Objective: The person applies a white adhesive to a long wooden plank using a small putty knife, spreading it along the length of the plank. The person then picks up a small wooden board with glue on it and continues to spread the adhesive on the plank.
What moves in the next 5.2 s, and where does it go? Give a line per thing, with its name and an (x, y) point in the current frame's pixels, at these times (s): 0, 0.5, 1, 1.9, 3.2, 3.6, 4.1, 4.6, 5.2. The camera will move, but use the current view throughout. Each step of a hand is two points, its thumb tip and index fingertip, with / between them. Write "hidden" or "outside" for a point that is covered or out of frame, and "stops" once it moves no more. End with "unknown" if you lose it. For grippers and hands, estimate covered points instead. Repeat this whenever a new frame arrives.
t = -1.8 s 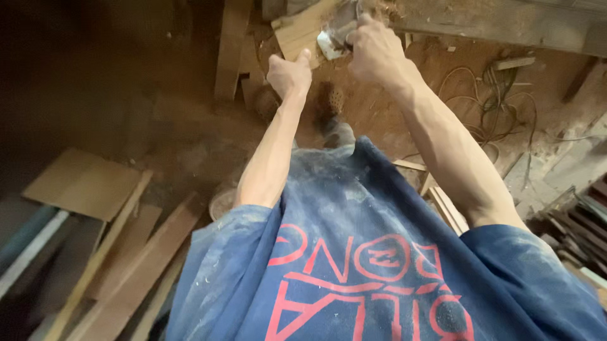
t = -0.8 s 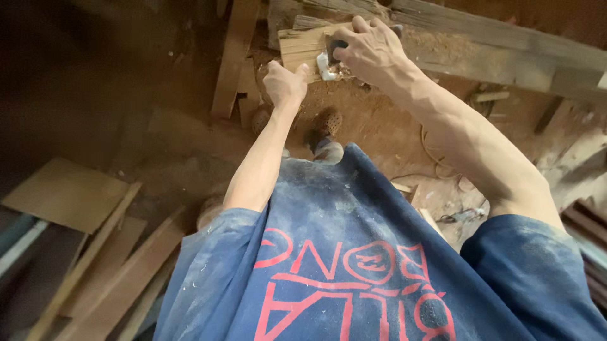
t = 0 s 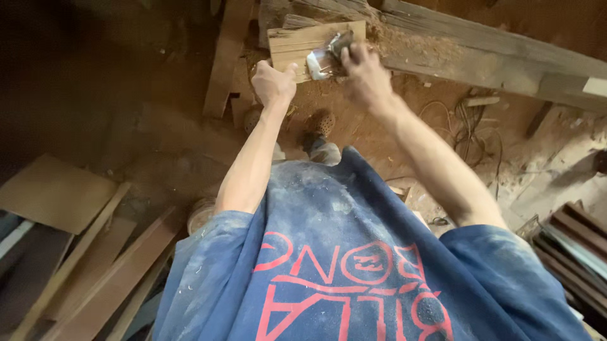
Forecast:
small wooden board with adhesive: (316, 51) (313, 52) (306, 59) (506, 115) outside outside outside outside outside
putty knife: (345, 51) (337, 54) (340, 55) (533, 195) outside outside outside outside outside
left hand: (293, 65)/(270, 68) (294, 66)/(272, 70) (292, 74)/(269, 78) (470, 125)/(468, 124) outside outside outside outside outside
right hand: (360, 78)/(343, 45) (342, 68)/(330, 45) (341, 48)/(340, 60) (536, 200)/(538, 184) outside outside outside outside outside

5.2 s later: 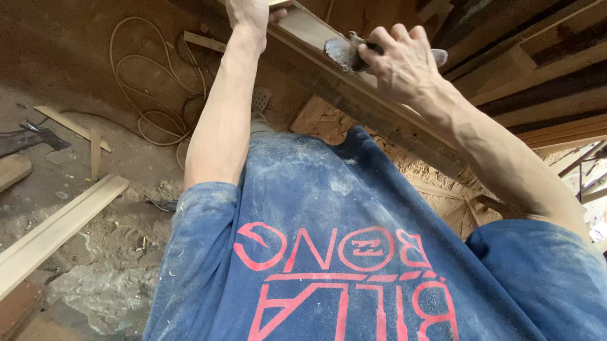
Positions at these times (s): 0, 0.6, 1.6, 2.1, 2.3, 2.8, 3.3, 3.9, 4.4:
small wooden board with adhesive: (279, 3) outside outside outside outside outside outside outside outside
putty knife: (368, 54) (360, 61) (388, 61) (335, 87) (320, 77) (281, 62) (332, 55) (352, 39) (374, 36)
right hand: (380, 71)/(364, 51) (358, 78)/(349, 57) (378, 73)/(387, 44) (325, 86)/(345, 89) (313, 69)/(331, 77) (274, 59)/(290, 57) (341, 75)/(328, 50) (370, 53)/(350, 34) (372, 51)/(373, 27)

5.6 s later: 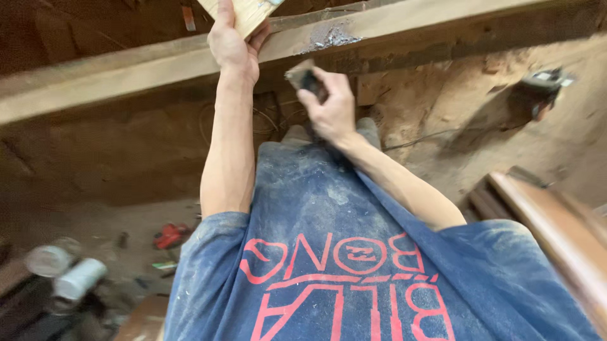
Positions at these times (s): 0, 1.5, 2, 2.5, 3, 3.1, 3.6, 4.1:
small wooden board with adhesive: (247, 10) hidden hidden (263, 16) outside outside outside outside
putty knife: (309, 83) (362, 21) outside (333, 27) (417, 38) (386, 67) (351, 58) (332, 63)
right hand: (305, 93)/(317, 70) (382, 22)/(355, 28) outside (346, 34)/(320, 36) (411, 57)/(411, 22) (379, 82)/(392, 48) (340, 59)/(370, 44) (319, 63)/(347, 50)

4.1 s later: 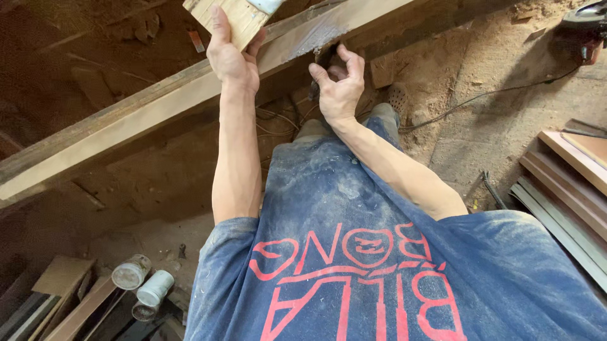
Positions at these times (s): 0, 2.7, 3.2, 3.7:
putty knife: (324, 63) outside (342, 10) outside
right hand: (311, 66)/(337, 47) outside (364, 7)/(331, 24) outside

